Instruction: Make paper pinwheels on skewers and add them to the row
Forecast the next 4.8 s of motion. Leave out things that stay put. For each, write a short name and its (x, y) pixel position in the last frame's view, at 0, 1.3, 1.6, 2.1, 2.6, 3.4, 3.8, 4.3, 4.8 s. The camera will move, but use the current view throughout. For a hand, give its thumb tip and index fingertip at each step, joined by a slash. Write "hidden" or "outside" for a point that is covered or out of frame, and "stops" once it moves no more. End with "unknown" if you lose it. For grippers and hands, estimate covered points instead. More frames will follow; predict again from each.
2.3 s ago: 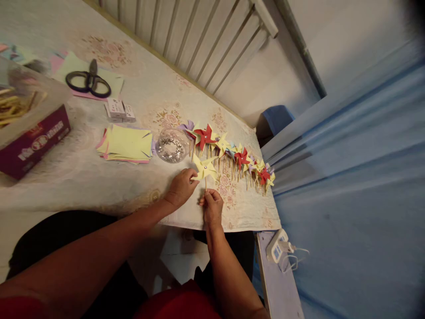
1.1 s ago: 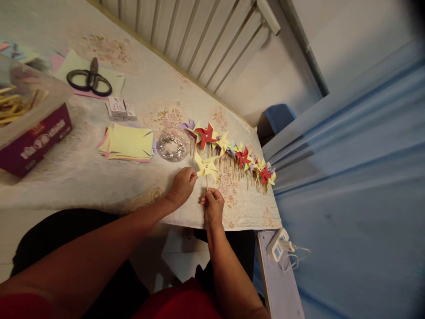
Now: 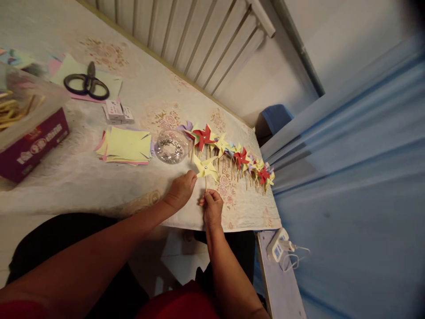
left hand: (194, 179)/(195, 180) (194, 174)/(193, 180) (196, 177)/(194, 182) (197, 180)/(195, 178) (185, 168)/(191, 164) (191, 177)/(194, 175) (193, 177)/(192, 176) stops

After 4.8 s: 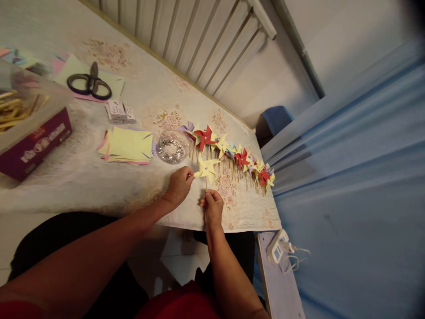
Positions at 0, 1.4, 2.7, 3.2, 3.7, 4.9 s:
yellow paper pinwheel on a skewer: (207, 168) (206, 168) (199, 169) (197, 169) (196, 168) (199, 166)
left hand: (192, 177)/(192, 178) (190, 181)/(190, 176) (177, 180)/(182, 169) (178, 182)/(188, 173) (181, 184)/(189, 175) (171, 185)/(176, 183)

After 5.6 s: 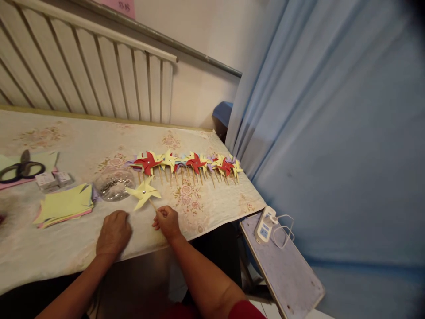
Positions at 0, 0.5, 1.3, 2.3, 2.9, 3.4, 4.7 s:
yellow paper pinwheel on a skewer: (144, 192) (144, 193) (142, 194) (141, 195) (140, 196) (140, 196) (137, 199)

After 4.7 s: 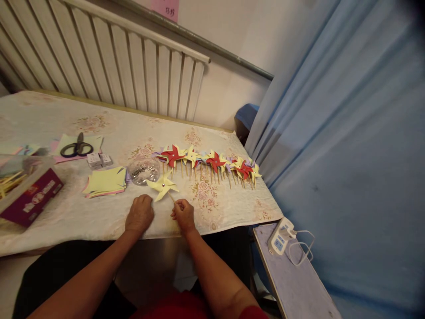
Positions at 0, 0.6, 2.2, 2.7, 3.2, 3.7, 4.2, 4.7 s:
yellow paper pinwheel on a skewer: (163, 186) (162, 189) (204, 155) (204, 158) stops
left hand: (149, 205)/(153, 204) (148, 205)/(153, 204) (148, 206)/(153, 206) (148, 206)/(153, 206) (148, 206)/(153, 206) (148, 207)/(153, 206) (147, 209)/(154, 207) (140, 214)/(146, 212)
right hand: (175, 205)/(175, 205) (176, 201)/(176, 202) (202, 171)/(199, 172) unknown

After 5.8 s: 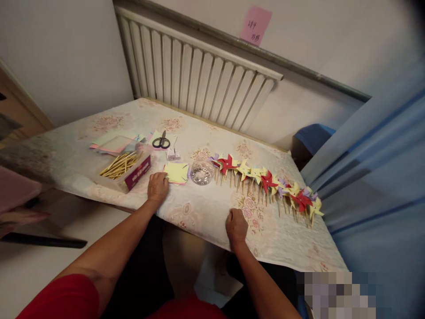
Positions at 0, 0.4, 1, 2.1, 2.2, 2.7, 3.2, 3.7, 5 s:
yellow paper square with diagonal slits: (177, 171) (177, 171) (176, 169) (177, 171) (177, 171) (177, 171) (177, 169) (176, 168) (161, 160)
left hand: (167, 179)/(169, 176) (168, 180)/(171, 178) (169, 178)/(171, 180) (182, 181)/(183, 178) (182, 181)/(182, 178) (182, 181)/(181, 178) (181, 178)/(181, 177) (176, 178)/(178, 178) (156, 171)/(158, 174)

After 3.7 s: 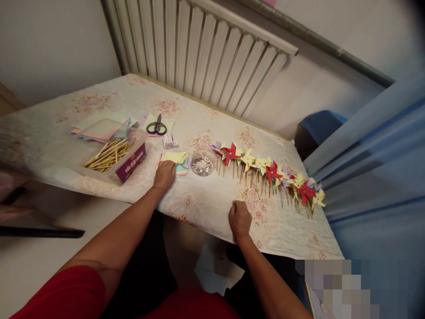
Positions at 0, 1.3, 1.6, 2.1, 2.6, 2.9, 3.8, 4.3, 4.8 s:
yellow paper square with diagonal slits: (174, 157) (156, 148) (175, 171) (217, 206) (220, 206) (221, 202) (211, 203) (211, 203) (215, 208)
left hand: (174, 168)/(176, 169) (151, 161)/(154, 164) (177, 177)/(183, 171) (203, 214)/(213, 205) (217, 209)/(220, 197) (216, 213)/(222, 199) (202, 217)/(205, 200) (204, 211)/(206, 195) (214, 209)/(219, 197)
right hand: (236, 205)/(233, 204) (236, 205)/(233, 205) (235, 205)/(233, 205) (236, 205)/(233, 205) (240, 207)/(235, 200) (206, 216)/(209, 198) (210, 220)/(219, 201) stops

